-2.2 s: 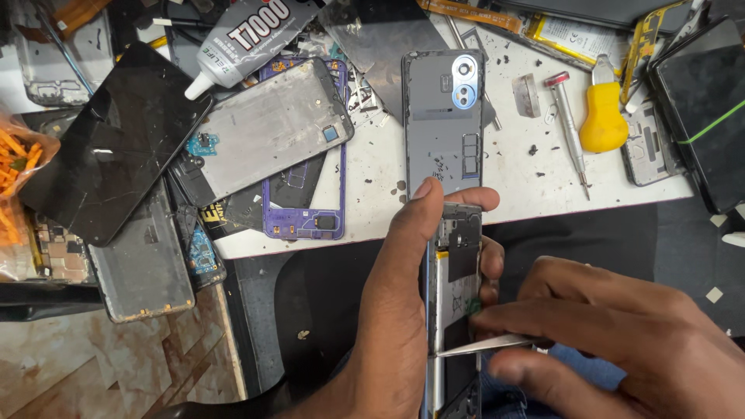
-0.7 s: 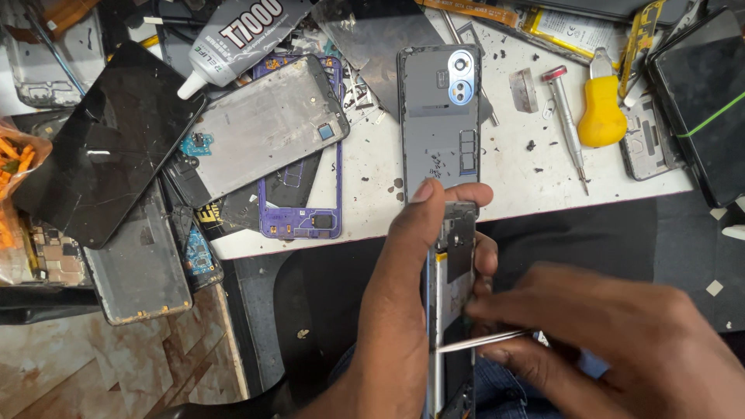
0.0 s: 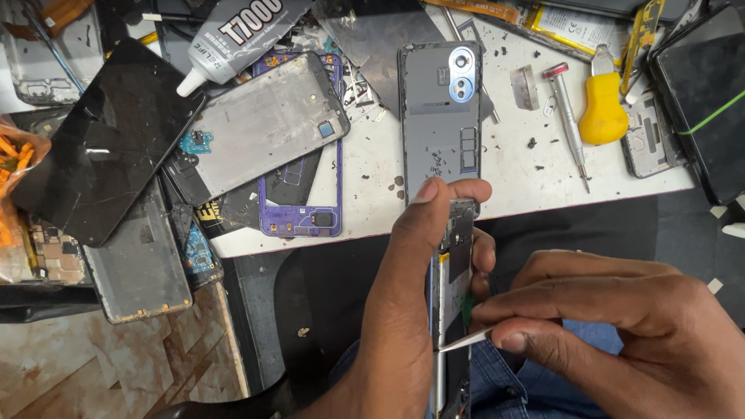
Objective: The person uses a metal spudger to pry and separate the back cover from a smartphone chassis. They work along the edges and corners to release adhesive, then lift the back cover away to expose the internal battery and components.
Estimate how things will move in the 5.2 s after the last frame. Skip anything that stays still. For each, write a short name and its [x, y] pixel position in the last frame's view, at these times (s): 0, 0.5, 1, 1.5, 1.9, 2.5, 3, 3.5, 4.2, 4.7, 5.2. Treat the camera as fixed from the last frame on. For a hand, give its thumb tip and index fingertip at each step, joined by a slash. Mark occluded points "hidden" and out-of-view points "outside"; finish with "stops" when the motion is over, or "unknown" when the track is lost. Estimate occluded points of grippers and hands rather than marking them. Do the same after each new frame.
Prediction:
open smartphone chassis with exposed battery: [452, 327] [444, 319] [447, 322] [453, 332] [455, 329] [458, 334] [467, 337] [474, 353] [482, 360] [480, 370] [479, 362]
metal tweezers used as a spudger: [491, 332] [493, 322] [499, 329] [533, 299] [486, 339] [486, 325] [471, 308] [465, 328] [476, 330] [471, 362] [474, 343]
left hand: [423, 185]/[489, 200] [410, 180]/[476, 196] [415, 180]/[477, 198] [422, 190]/[484, 202] [423, 187]/[489, 207] [428, 192]/[492, 209] [432, 191]/[509, 214] [448, 205]/[524, 239] [450, 207]/[542, 239] [465, 214]/[538, 249] [471, 217]/[528, 242]
right hand: [507, 341]/[486, 321] [492, 345]/[483, 309] [501, 351]/[489, 314] [509, 323]/[513, 299] [502, 355]/[489, 328] [496, 350]/[493, 327] [523, 332]/[486, 298] [509, 381]/[488, 333] [530, 382]/[500, 323] [520, 391]/[492, 350] [527, 389]/[489, 343]

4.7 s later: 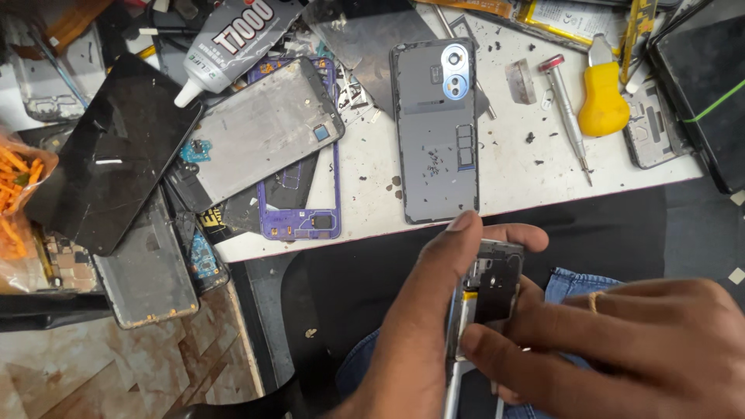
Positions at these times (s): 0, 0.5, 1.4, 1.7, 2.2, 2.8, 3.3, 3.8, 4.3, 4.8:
open smartphone chassis with exposed battery: [471, 368] [471, 359] [475, 363] [474, 359] [472, 360] [471, 354] [468, 352] [465, 349] [462, 345] [460, 343]
metal tweezers used as a spudger: [464, 360] [467, 341] [493, 345] [493, 336] [510, 339] [495, 340] [491, 337] [494, 338] [493, 342] [501, 344]
left hand: [452, 212]/[530, 246] [459, 215]/[521, 239] [446, 213]/[522, 242] [446, 211]/[524, 238] [432, 207]/[514, 233] [424, 206]/[511, 231] [411, 206]/[504, 225] [413, 203]/[502, 227] [412, 201]/[496, 226] [413, 199]/[493, 225]
right hand: [513, 388]/[485, 347] [521, 386]/[482, 340] [512, 365]/[494, 328] [532, 364]/[501, 318] [527, 351]/[505, 312] [522, 372]/[505, 329] [523, 368]/[497, 320] [521, 355]/[495, 311] [517, 362]/[493, 314] [516, 369]/[499, 318]

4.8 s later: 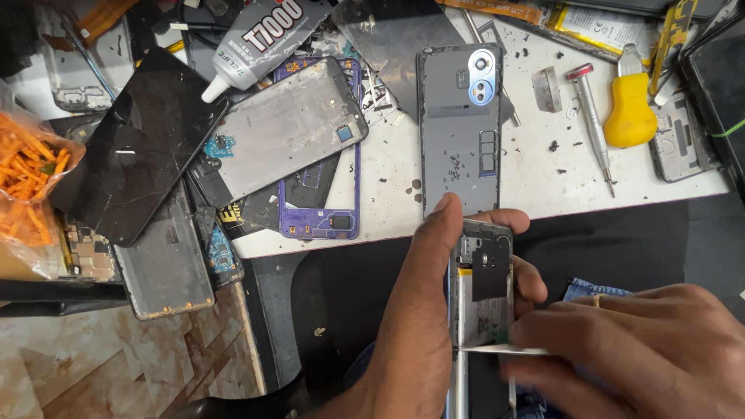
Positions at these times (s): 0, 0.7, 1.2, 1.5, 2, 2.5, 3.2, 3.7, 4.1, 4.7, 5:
open smartphone chassis with exposed battery: [483, 346] [481, 343] [483, 346] [483, 342] [496, 355] [494, 346] [507, 350] [510, 348] [499, 348] [495, 336] [489, 326]
metal tweezers used as a spudger: [521, 350] [509, 345] [505, 358] hidden hidden hidden hidden hidden hidden hidden hidden
left hand: [442, 199]/[519, 229] [438, 198]/[518, 229] [443, 202]/[520, 232] [445, 195]/[521, 225] [453, 191]/[577, 226] [453, 192]/[582, 221] [444, 190]/[620, 228] [444, 188]/[629, 229] [444, 189]/[613, 224] [436, 183]/[587, 204] [431, 173]/[579, 194]
right hand: [537, 376]/[520, 324] [531, 366]/[517, 328] [528, 363]/[519, 336] [554, 376]/[532, 353] [638, 256]/[636, 249] [650, 245]/[627, 259] [722, 208]/[696, 213] outside [707, 140]/[711, 115] [699, 138]/[686, 101] [680, 141]/[676, 123]

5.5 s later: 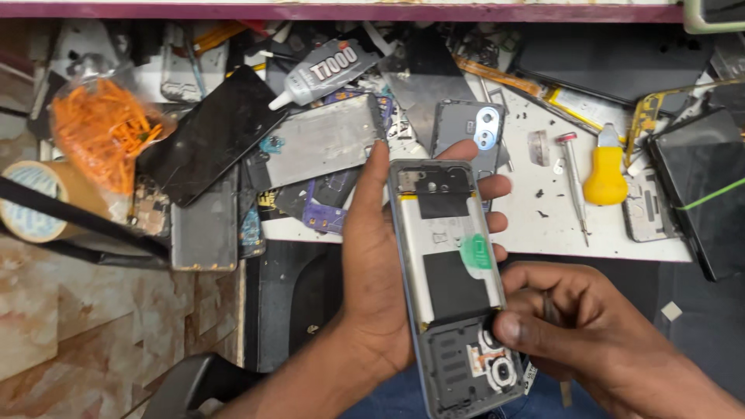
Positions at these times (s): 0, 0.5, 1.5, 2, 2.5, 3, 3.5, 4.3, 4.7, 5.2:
open smartphone chassis with exposed battery: [452, 285] [459, 267] [483, 278] [471, 285] [473, 297] [472, 307] [476, 306] [478, 317] [470, 315] [472, 317]
metal tweezers used as a spudger: hidden hidden hidden hidden [530, 338] [535, 353] [539, 351] [499, 385] [490, 380] [478, 374]
left hand: [372, 150]/[480, 150] [395, 159]/[511, 183] [429, 184]/[542, 208] [444, 201]/[508, 224] [454, 214]/[480, 229] [450, 218]/[467, 235] [462, 215]/[482, 232] [472, 226]/[482, 241] [461, 222]/[474, 241] [462, 229]/[473, 243]
right hand: [505, 321]/[510, 326] [543, 281]/[546, 302] [606, 203]/[589, 199] [589, 280]/[564, 229] [527, 362]/[493, 314] [510, 368]/[487, 337] [522, 388]/[495, 346] [516, 386]/[516, 363] [523, 403]/[501, 382] [506, 387]/[491, 354]

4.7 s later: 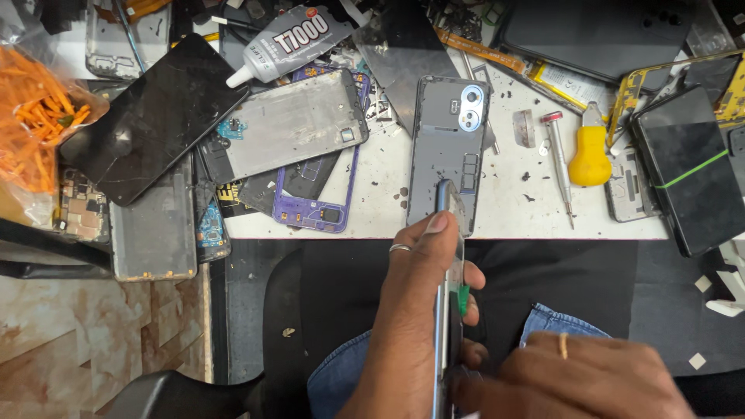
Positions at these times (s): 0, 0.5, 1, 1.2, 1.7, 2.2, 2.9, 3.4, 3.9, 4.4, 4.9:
metal tweezers used as a spudger: [470, 384] [458, 379] [468, 367] [458, 405] [457, 394] [466, 390] [459, 387] [459, 378] [459, 382] [465, 359] [455, 361]
left hand: [437, 220]/[450, 233] [439, 227]/[449, 236] [451, 224]/[462, 233] [451, 222]/[458, 236] [452, 225]/[462, 238] [454, 218]/[468, 229] [456, 226]/[466, 239] [454, 226]/[462, 239] [456, 228]/[464, 240] [455, 237]/[462, 243] [451, 225]/[457, 241]
right hand: [502, 400]/[480, 380] [487, 390]/[471, 358] [491, 384]/[495, 357] [472, 399]/[463, 365] [476, 389]/[471, 365] [489, 391]/[482, 358] [483, 392]/[479, 362] [495, 394]/[484, 355] [497, 413]/[484, 380] [488, 395]/[492, 367] [482, 403]/[479, 371]

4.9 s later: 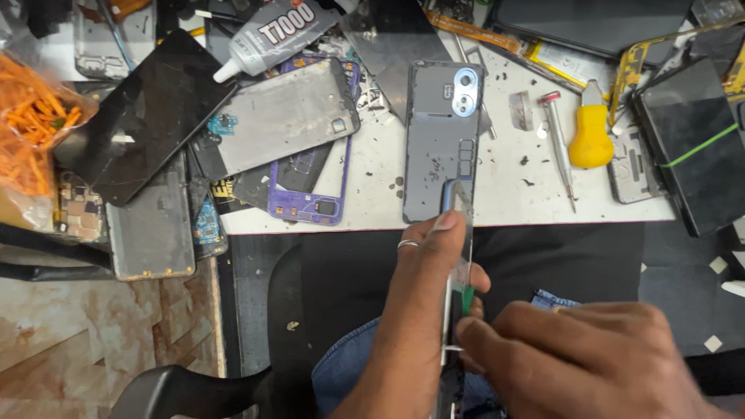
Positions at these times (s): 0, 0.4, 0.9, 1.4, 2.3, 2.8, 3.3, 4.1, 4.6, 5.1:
open smartphone chassis with exposed battery: [455, 311] [455, 315] [453, 310] [451, 312] [468, 312] [473, 313] [457, 306] [455, 305] [464, 315] [477, 322]
metal tweezers used as a spudger: [459, 348] hidden hidden hidden [455, 375] [457, 384] [500, 345] [463, 360] [474, 361] [472, 368]
left hand: [449, 213]/[460, 229] [447, 220]/[460, 236] [445, 222]/[454, 236] [443, 220]/[448, 231] [441, 215]/[501, 273] [442, 224]/[497, 256] [435, 213]/[475, 252] [423, 218]/[483, 282] [436, 224]/[484, 277] [447, 226]/[486, 276]
right hand: [486, 388]/[482, 357] [476, 376]/[464, 355] [483, 375]/[475, 347] [491, 379]/[477, 348] [492, 390]/[477, 350] [490, 382]/[480, 350] [496, 355]/[493, 330] [471, 356]/[477, 343] [483, 373]/[487, 348] [491, 372]/[483, 361]

